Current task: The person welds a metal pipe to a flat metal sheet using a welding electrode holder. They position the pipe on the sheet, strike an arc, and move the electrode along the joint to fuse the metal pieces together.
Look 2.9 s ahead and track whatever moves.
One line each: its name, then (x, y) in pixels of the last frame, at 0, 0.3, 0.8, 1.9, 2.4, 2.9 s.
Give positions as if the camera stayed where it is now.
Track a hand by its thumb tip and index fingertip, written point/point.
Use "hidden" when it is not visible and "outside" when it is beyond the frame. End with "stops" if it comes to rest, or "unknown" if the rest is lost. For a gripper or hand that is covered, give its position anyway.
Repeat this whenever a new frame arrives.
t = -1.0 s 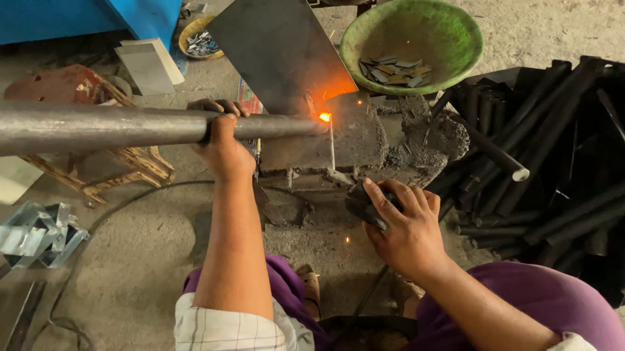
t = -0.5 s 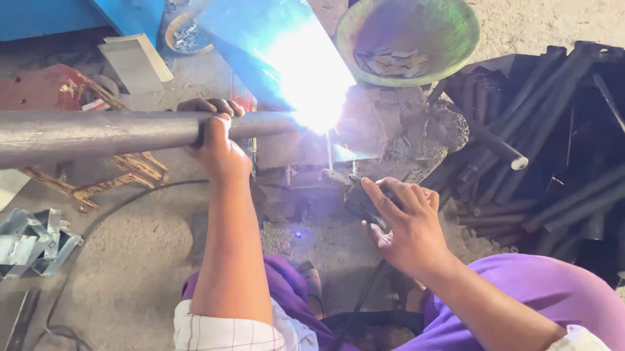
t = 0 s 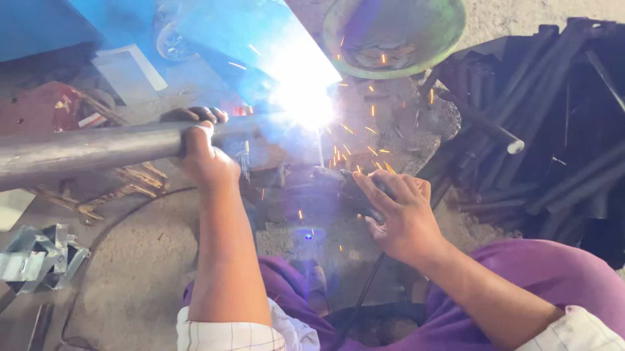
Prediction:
long grey metal pipe: (151, 142) (156, 141) (155, 142) (156, 139) (157, 107) (163, 65)
black welding electrode holder with rod: (354, 191) (354, 194) (356, 191) (358, 188) (357, 187) (371, 170)
left hand: (204, 126)/(192, 116) (202, 126)/(189, 121) (199, 128)/(187, 121) (196, 126)/(183, 118) (208, 95)/(188, 89) (230, 69)/(222, 68)
right hand: (364, 221)/(355, 176) (363, 221)/(354, 177) (362, 221)/(356, 174) (364, 221)/(357, 175) (364, 218)/(357, 175) (363, 207)/(378, 153)

